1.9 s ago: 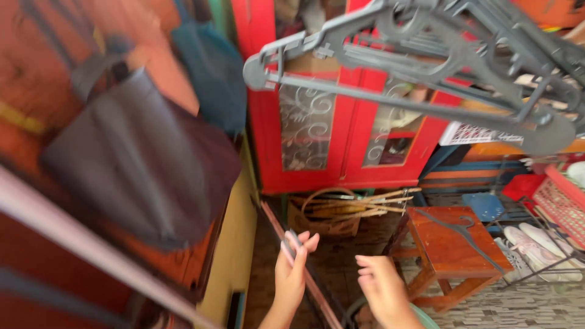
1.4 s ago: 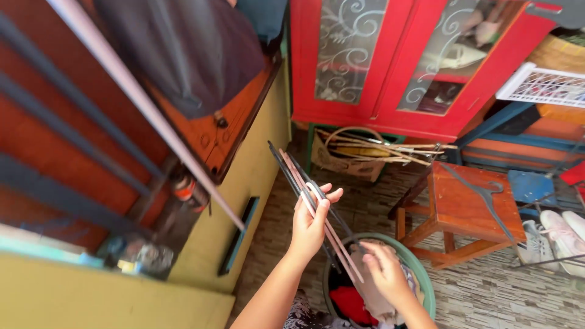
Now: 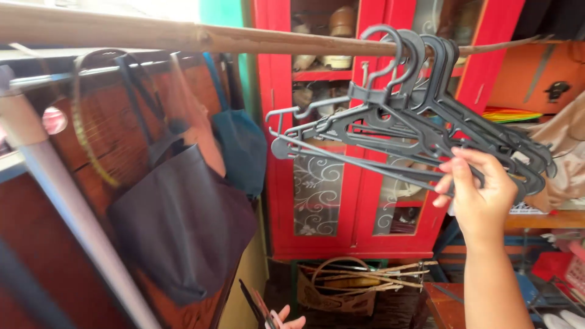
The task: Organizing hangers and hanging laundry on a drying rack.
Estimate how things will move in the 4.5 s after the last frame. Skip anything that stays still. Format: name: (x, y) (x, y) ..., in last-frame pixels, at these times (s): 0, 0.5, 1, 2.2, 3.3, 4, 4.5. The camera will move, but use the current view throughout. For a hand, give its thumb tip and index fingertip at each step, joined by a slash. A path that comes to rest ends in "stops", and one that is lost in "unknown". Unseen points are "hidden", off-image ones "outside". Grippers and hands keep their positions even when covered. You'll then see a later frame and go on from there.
thin gray plastic hanger: (379, 128) (362, 143) stops
dark gray plastic hanger: hidden hidden (292, 328) outside (297, 324) outside outside
pink plastic hanger: hidden hidden outside outside (305, 321) outside outside
pink plastic hanger: hidden hidden outside outside (297, 318) outside outside
right hand: (456, 161)/(455, 154) (437, 260)/(463, 253) unknown

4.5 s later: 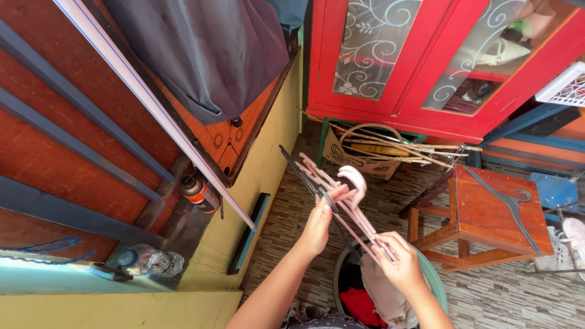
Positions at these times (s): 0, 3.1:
dark gray plastic hanger: (320, 199) outside
pink plastic hanger: (347, 203) (332, 192)
pink plastic hanger: (338, 212) (327, 195)
left hand: (326, 205)/(343, 185) (306, 173)/(343, 176)
right hand: (374, 249)/(374, 238) (374, 235)/(380, 228)

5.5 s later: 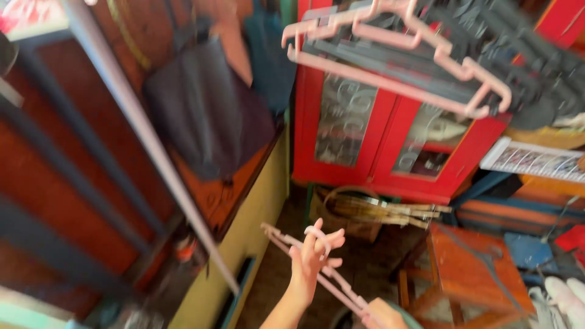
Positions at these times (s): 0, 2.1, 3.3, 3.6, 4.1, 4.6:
pink plastic hanger: (320, 270) (329, 119) hidden hidden hidden hidden
black hanger without bottom bar: (486, 260) (486, 260) (486, 260) (464, 246) (465, 264) outside
left hand: (286, 245)/(315, 220) (329, 254)/(340, 261) (464, 304)/(462, 302) (433, 294)/(429, 292) (442, 298)/(437, 298) (569, 308)/(560, 292)
right hand: (368, 319)/(369, 322) (437, 309)/(425, 292) outside (463, 295)/(467, 290) (471, 323)/(469, 321) outside

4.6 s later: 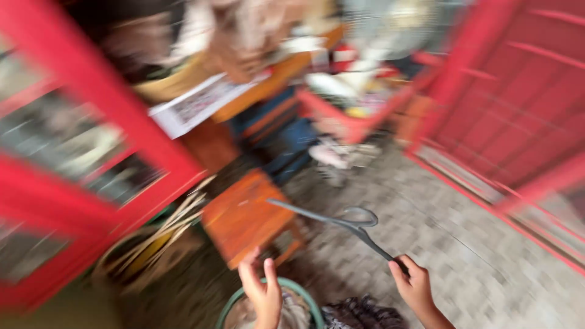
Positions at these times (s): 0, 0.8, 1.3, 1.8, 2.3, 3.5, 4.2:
left hand: (268, 260)/(257, 251) outside outside unknown
right hand: (390, 261)/(394, 265) outside unknown

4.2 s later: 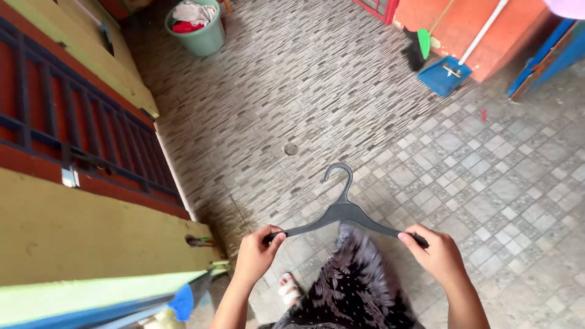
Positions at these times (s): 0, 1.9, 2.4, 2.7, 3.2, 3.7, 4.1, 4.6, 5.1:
black hanger without bottom bar: (344, 212) (255, 159) hidden hidden hidden hidden hidden hidden hidden
left hand: (284, 237)/(280, 235) outside/(105, 318) unknown
right hand: (401, 238)/(407, 237) (468, 117)/(456, 107) unknown

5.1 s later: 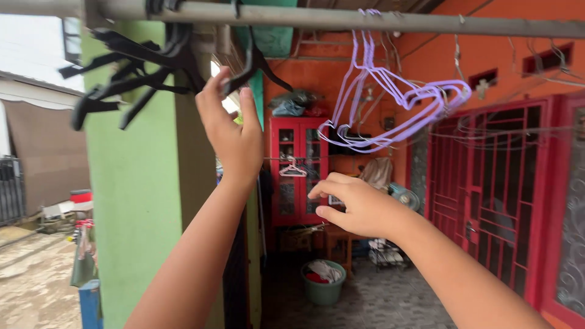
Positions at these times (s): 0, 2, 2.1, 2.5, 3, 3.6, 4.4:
bunch of silver wire hangers: (462, 114) (462, 114) (462, 114) (566, 94) (550, 76) (508, 87) (459, 199)
dark wire hanger: hidden (484, 65) (485, 60) (443, 72) (443, 72) (443, 72) hidden
left hand: (246, 90)/(226, 69) (437, 89)/(387, 62) (444, 80)/(392, 48) (470, 89)/(499, 34) (499, 99)/(516, 50) (519, 129)/(500, 89) (413, 200)/(403, 184)

